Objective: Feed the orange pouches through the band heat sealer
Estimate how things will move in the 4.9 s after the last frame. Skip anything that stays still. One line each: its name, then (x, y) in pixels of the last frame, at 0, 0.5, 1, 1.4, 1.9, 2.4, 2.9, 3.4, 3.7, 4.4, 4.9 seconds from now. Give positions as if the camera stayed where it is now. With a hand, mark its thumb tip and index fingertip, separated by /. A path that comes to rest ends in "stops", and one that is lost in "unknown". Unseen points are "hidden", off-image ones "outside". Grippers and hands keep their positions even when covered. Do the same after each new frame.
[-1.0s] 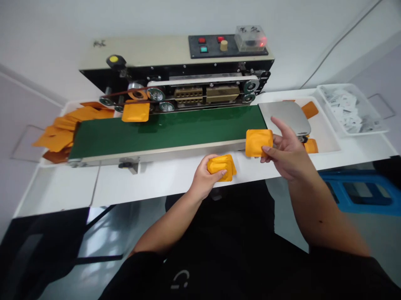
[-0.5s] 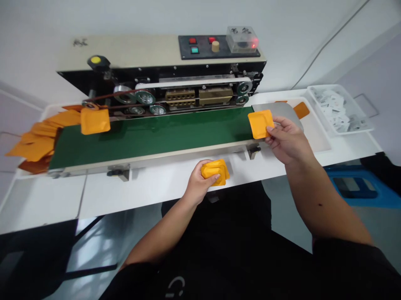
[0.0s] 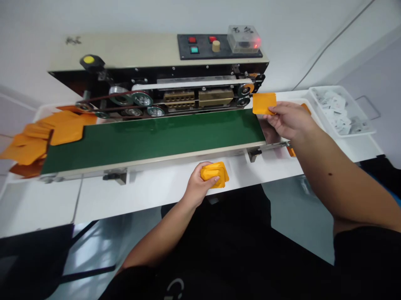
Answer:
orange pouch: (264, 103) (240, 106) (240, 106) (240, 106) (240, 106) (240, 106) (240, 106) (240, 106) (240, 106) hidden hidden
orange pouch: hidden hidden hidden hidden hidden hidden (239, 169) (236, 167) (269, 124) (251, 101) (227, 106)
orange pouch stack: (215, 175) (215, 175) (219, 176) (228, 180) (229, 181) (224, 173) (217, 173) (216, 170) (215, 172) stops
left hand: (220, 177)/(211, 166) (219, 177)/(210, 167) (221, 175)/(214, 167) (231, 181)/(224, 171) (233, 182)/(224, 172) (226, 176)/(217, 170) (223, 173)/(217, 167) (223, 169)/(215, 167) (218, 170)/(209, 168) (214, 170)/(206, 169) (212, 169)/(209, 168)
right hand: (268, 109)/(271, 107) (258, 105)/(262, 104) (241, 173)/(241, 166) (236, 182)/(235, 174) (234, 181)/(234, 172) (232, 180)/(233, 170) (244, 169)/(244, 170) (233, 175)/(235, 173) (266, 131)/(270, 139) (260, 106)/(261, 107) (249, 149)/(247, 150)

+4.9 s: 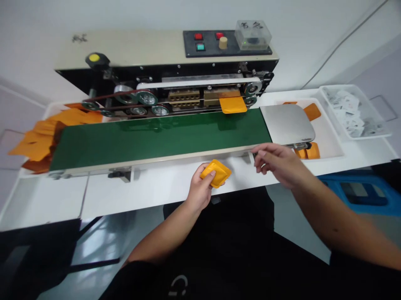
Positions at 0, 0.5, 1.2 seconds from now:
orange pouch stack: (217, 173) (228, 170) (265, 143)
left hand: (216, 170)/(213, 169) (225, 169)/(222, 168) (229, 176)/(225, 174)
right hand: (255, 151)/(253, 152) (230, 182)/(230, 175) (267, 148)/(269, 151)

